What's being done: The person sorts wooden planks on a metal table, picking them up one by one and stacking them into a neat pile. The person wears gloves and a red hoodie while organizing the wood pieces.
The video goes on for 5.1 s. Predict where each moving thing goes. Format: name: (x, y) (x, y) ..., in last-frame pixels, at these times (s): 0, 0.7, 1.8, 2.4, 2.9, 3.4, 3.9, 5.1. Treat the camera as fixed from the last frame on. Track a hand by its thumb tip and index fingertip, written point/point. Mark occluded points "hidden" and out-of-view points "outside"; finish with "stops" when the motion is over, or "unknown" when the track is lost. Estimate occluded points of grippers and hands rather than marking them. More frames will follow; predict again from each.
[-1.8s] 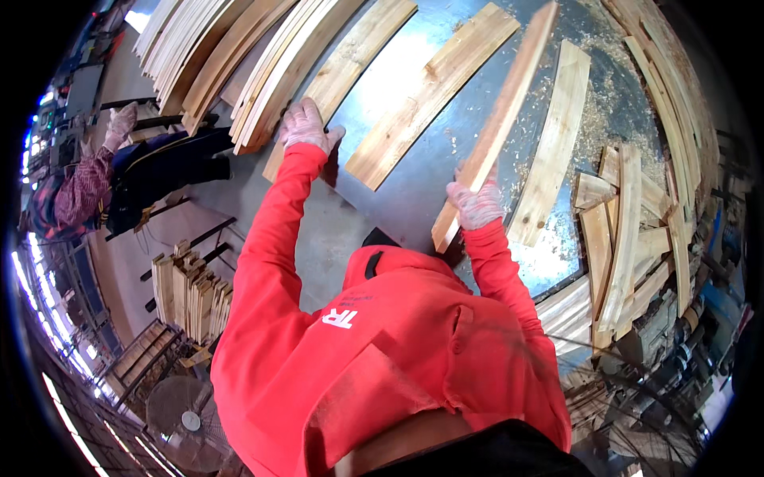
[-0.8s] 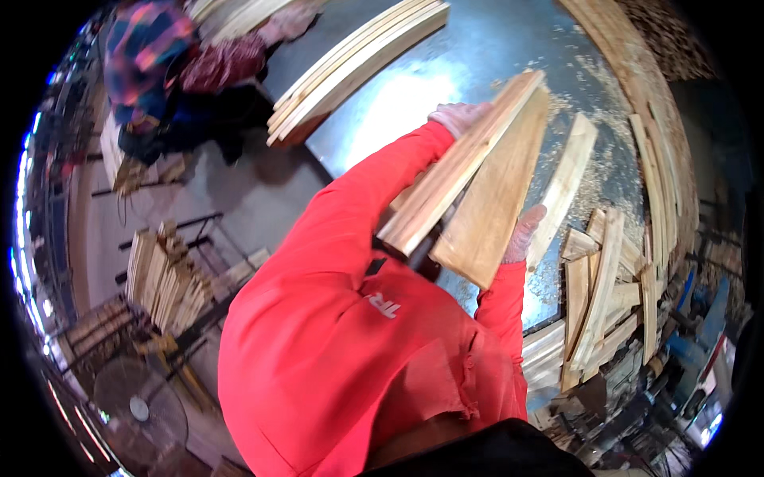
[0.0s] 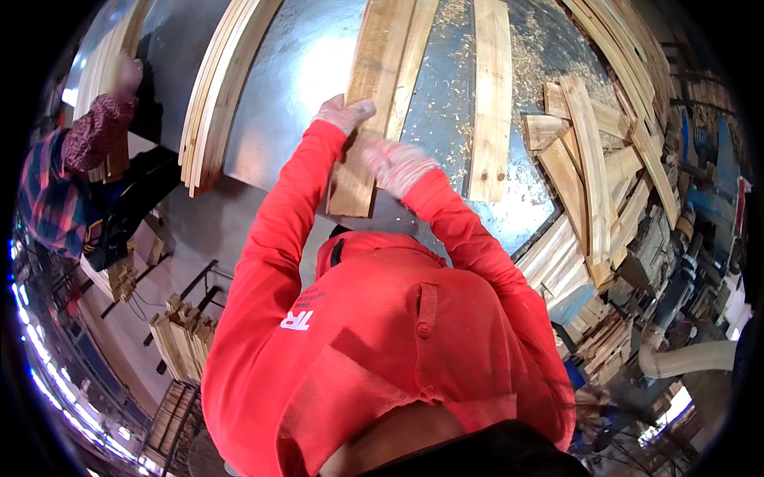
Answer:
light wooden plank: (338, 90) (295, 82) (286, 108) (297, 86) (287, 93) stops
knotty wooden plank: (412, 62) (420, 103) (384, 132) (316, 96) (304, 104) stops
tan wooden plank: (372, 95) (307, 72) (296, 110) (306, 91) (293, 98) stops
pale wooden plank: (492, 95) (492, 95) (492, 95) (499, 99) (486, 142) (518, 101) (552, 61) (528, 105)
long pale wooden plank: (591, 165) (591, 165) (591, 165) (591, 165) (605, 167) (532, 165) (544, 129) (530, 93)
beige wooden plank: (655, 173) (655, 173) (655, 173) (655, 173) (655, 173) (655, 174) (603, 129) (479, 120)
left hand: (374, 100)/(357, 102) (342, 119)/(318, 90) (293, 148)/(282, 134) (298, 159)/(273, 123) (444, 164)/(448, 158) (461, 174)/(455, 165) (471, 140)/(461, 138) (462, 157)/(458, 150)
right hand: (367, 157)/(378, 125) (406, 135)/(440, 109) (413, 94)/(399, 92) (467, 149)/(515, 136) (577, 197)/(598, 199) (618, 151)/(632, 132) (568, 129)/(568, 105) (481, 209)/(502, 174)

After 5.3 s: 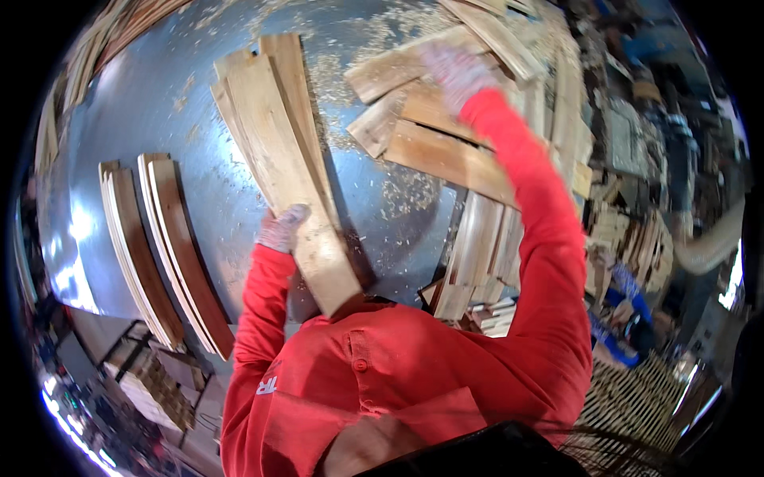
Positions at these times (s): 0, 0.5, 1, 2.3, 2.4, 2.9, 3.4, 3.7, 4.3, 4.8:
light wooden plank: (167, 260) (167, 260) (167, 260) (167, 260) (167, 260) (167, 260) (132, 248) (118, 249) hidden hidden
knotty wooden plank: (185, 254) (185, 254) (185, 254) (185, 254) (185, 254) (185, 254) (149, 233) (133, 238) hidden hidden
tan wooden plank: (174, 258) (174, 258) (174, 258) (174, 258) (174, 258) (174, 258) (140, 241) (124, 245) hidden hidden
pale wooden plank: (301, 125) (248, 181) (250, 183) hidden hidden hidden hidden hidden hidden hidden
beige wooden plank: (289, 179) (262, 184) (276, 189) hidden hidden hidden hidden hidden hidden hidden
pair of short planks: (400, 81) (380, 83) (470, 31) (284, 192) (295, 186) (289, 144) (287, 157) (170, 209) (129, 222) (115, 241)
orange-brown plank: (460, 165) (460, 165) (460, 165) (460, 165) (460, 165) (460, 165) (460, 165) (460, 165) (460, 165) (477, 188)
left hand: (299, 208)/(297, 196) (272, 239)/(228, 222) (282, 227)/(252, 207) (256, 229)/(276, 209) (269, 220)/(284, 211) (285, 236)/(284, 215) (160, 283)/(129, 274) (136, 274)/(113, 266) (115, 266)/(101, 264) (155, 286)/(137, 252)
right hand: (445, 101)/(429, 61) (444, 86)/(412, 39) outside (294, 182)/(294, 158) (291, 196)/(312, 154) (279, 232)/(307, 158) (292, 213)/(319, 149) (144, 240)/(162, 194) (125, 283)/(122, 246) (430, 184)/(449, 138)

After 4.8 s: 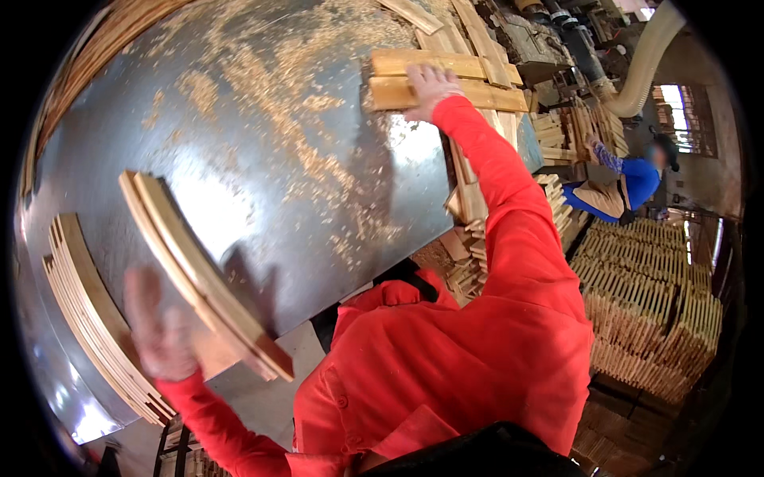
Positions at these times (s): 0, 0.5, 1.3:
orange-brown plank: (444, 95) (353, 98) (357, 127)
grayish wooden plank: (481, 42) (481, 42) (394, 137)
left hand: (176, 305)/(140, 275) (378, 159)/(384, 128) (393, 142)/(383, 142)
right hand: (408, 106)/(407, 67) (407, 55)/(408, 47) (470, 80)/(475, 52)

